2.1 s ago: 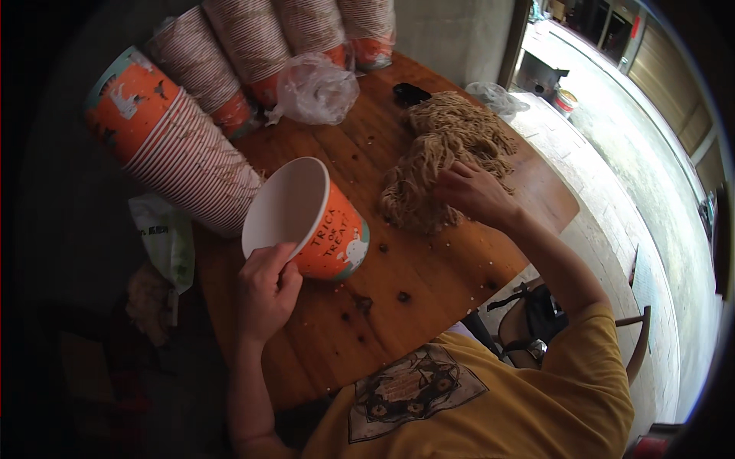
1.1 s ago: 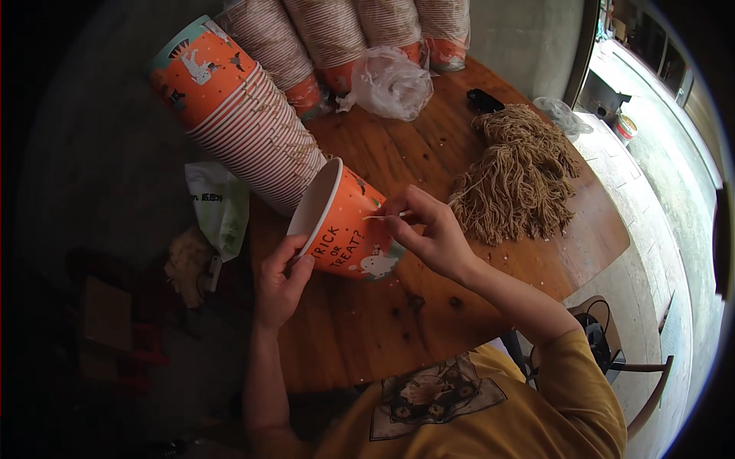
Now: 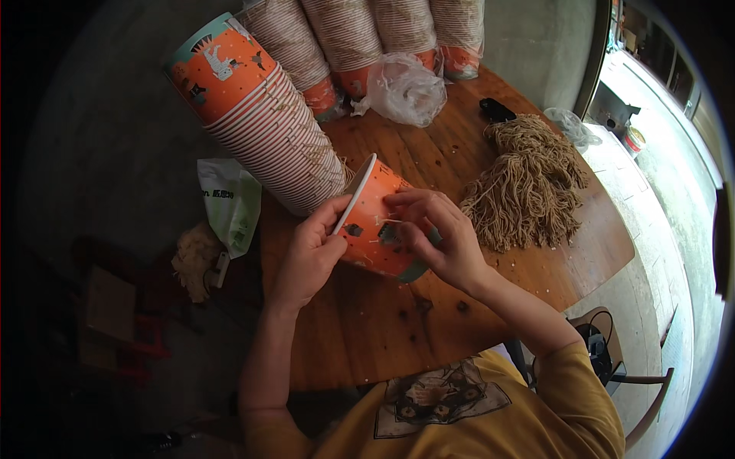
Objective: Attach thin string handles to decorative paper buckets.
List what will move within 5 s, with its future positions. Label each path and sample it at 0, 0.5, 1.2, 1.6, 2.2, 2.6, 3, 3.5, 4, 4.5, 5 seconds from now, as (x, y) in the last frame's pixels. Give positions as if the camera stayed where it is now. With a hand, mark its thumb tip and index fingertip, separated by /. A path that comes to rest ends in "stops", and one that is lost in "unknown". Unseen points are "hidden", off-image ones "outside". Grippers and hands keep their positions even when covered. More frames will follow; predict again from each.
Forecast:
orange trick-or-treat paper bucket: (380, 223) (384, 216) (394, 215) (393, 216) (391, 218) (411, 222) (429, 231) (447, 219) (455, 227) (459, 236) (459, 236)
thin tan string: (397, 223) (404, 211) (407, 239) (406, 239) (406, 246) (457, 263) (502, 277) (477, 276) (516, 239) (508, 244) (523, 244)
left hand: (345, 234)/(361, 201) (348, 229)/(359, 203) (383, 238)/(390, 205) (385, 245)/(392, 205) (396, 250)/(407, 217) (434, 254)/(438, 251) (460, 269)/(467, 263) (462, 252)/(467, 246) (494, 226)/(497, 225) (495, 229)/(503, 228) (502, 252)/(505, 241)
right hand: (409, 224)/(413, 219) (416, 220)/(422, 214) (415, 245)/(422, 240) (413, 247)/(422, 241) (414, 245)/(423, 243) (443, 265)/(453, 259) (466, 315)/(470, 307) (474, 307)/(478, 300) (513, 218)/(516, 214) (486, 217)/(486, 220) (483, 231)/(484, 225)

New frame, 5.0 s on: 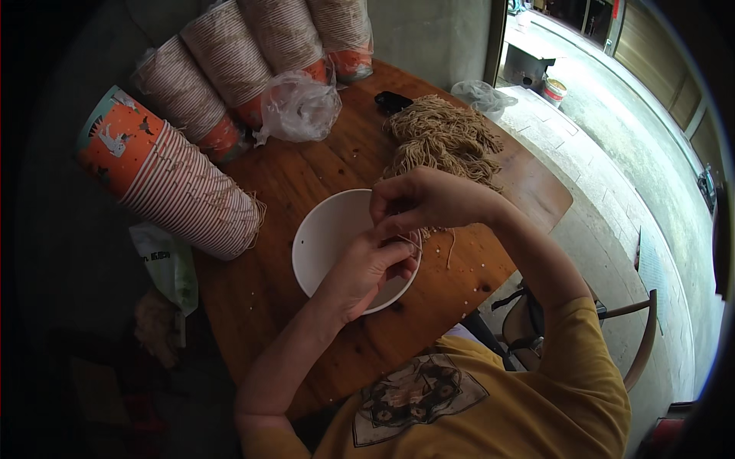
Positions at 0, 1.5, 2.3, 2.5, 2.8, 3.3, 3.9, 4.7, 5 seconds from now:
thin tan string: (431, 231) (428, 246) (408, 220) (411, 225) (410, 226) (411, 228) (424, 244) stops
left hand: (411, 246)/(413, 233) (419, 248)/(421, 248) (411, 241)/(416, 240) (413, 239)/(419, 239) (413, 238)/(420, 238) (411, 240)/(417, 237) stops
right hand: (382, 231)/(384, 224) (401, 217)/(403, 215) (424, 245)/(433, 232) (421, 257)/(431, 248) (425, 252)/(434, 243) (415, 265)/(423, 254) (421, 282)/(411, 261) (445, 239)/(441, 228) (430, 259)/(432, 252)

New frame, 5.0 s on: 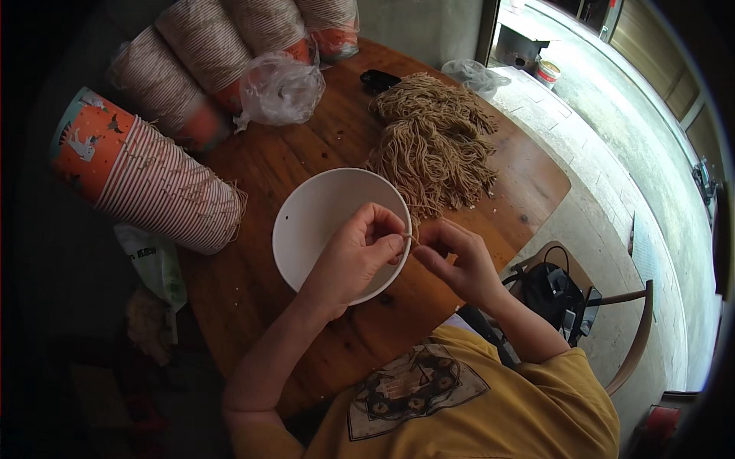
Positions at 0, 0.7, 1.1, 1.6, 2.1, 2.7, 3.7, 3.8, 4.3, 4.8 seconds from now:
left hand: (401, 234)/(402, 229) (404, 235)/(401, 232) (402, 233)/(404, 230) (404, 231)/(408, 231) (409, 234)/(412, 238) (402, 240)/(409, 237) (402, 250)/(401, 234) (403, 246)/(401, 236) (404, 244)/(398, 228) (402, 237)/(407, 238)
right hand: (420, 251)/(422, 243) (424, 253)/(431, 245) (416, 267)/(413, 254) (411, 271)/(403, 258) (405, 284)/(407, 262) (425, 242)/(428, 229) (414, 252)/(424, 242) stops

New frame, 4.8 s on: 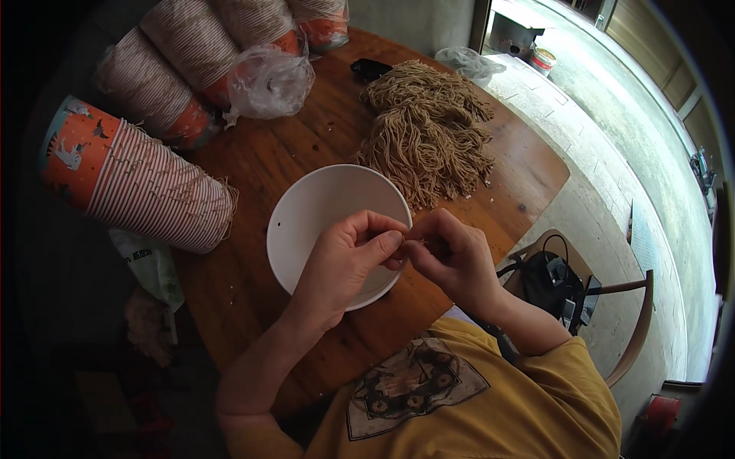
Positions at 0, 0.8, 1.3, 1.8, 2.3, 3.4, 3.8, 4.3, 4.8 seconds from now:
left hand: (396, 231)/(401, 232) (393, 230)/(397, 236) (397, 232)/(396, 239) (398, 235)/(395, 240) (397, 226)/(405, 234) (411, 242)/(406, 240) (409, 238)/(403, 233) (410, 240)/(406, 227) (405, 243)/(394, 234)
right hand: (406, 249)/(417, 241) (413, 240)/(417, 231) (415, 229)/(412, 227) (413, 232)/(416, 229) (417, 238)/(424, 226) (427, 225)/(417, 228) stops

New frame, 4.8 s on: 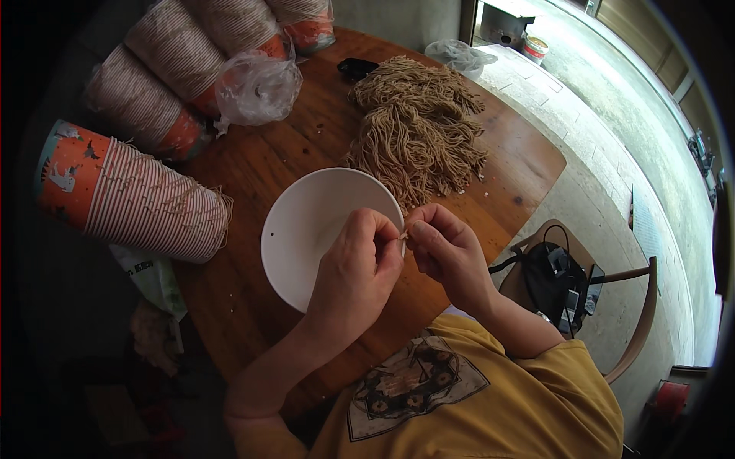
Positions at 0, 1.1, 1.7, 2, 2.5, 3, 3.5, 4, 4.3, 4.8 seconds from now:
orange trick-or-treat paper bucket: (333, 241) (333, 241) (333, 241) (333, 241) (333, 241) (333, 241) (338, 249) (342, 268) (344, 257) (307, 227)
thin tan string: (404, 236) (412, 236) (411, 239) (413, 234) (411, 236) (412, 230) (421, 230) (417, 283) (408, 291) (364, 291)
left hand: (397, 244)/(385, 235) (404, 242)/(395, 229) (410, 252)/(396, 238) (405, 245)/(392, 238) (397, 239)/(393, 232) (395, 246)/(392, 230) (413, 264)/(409, 255) (413, 298)/(411, 289) (411, 301)/(410, 289) (294, 295)/(298, 291)
right hand: (420, 221)/(411, 229) (427, 218)/(412, 230) (424, 211)/(421, 219) (428, 208)/(423, 219) (429, 209)/(417, 221) (430, 208)/(415, 217) (428, 259)/(427, 240) (427, 290)/(424, 275) (419, 302)/(413, 293) (444, 270)/(418, 287)

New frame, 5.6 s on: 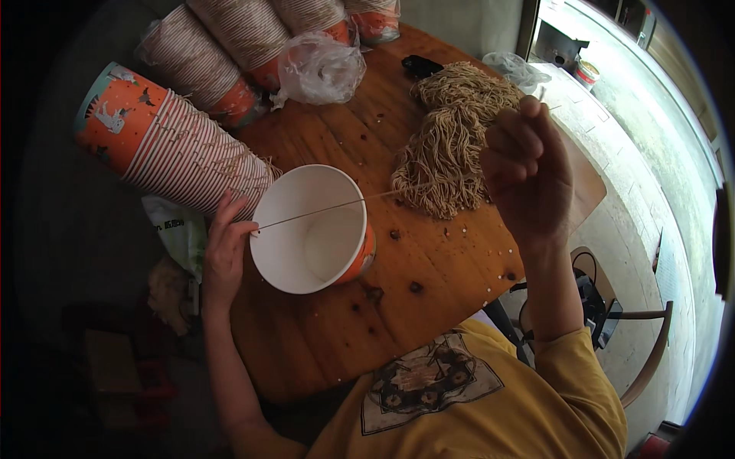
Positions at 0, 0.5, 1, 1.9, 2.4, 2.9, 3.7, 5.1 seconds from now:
orange trick-or-treat paper bucket: (314, 228) (318, 226) (316, 225) (321, 230) (318, 231) (319, 228) (335, 228) (335, 228)
thin tan string: (373, 197) (333, 221) (324, 218) (320, 223) (342, 207) (336, 215) (314, 215) (302, 233)
left hand: (241, 229)/(250, 223) (361, 261)/(359, 229) (339, 263)/(344, 220) (349, 241)/(355, 228) (339, 223)/(337, 227) (349, 210)/(349, 203) (395, 220)/(395, 219) (396, 219)/(401, 214)
right hand: (549, 115)/(532, 114) (394, 254)/(395, 248) (377, 242)/(379, 236) (367, 243)/(368, 233) (389, 231)/(389, 223) (361, 217)/(364, 219) (360, 197)/(348, 186) (402, 248)/(412, 238)

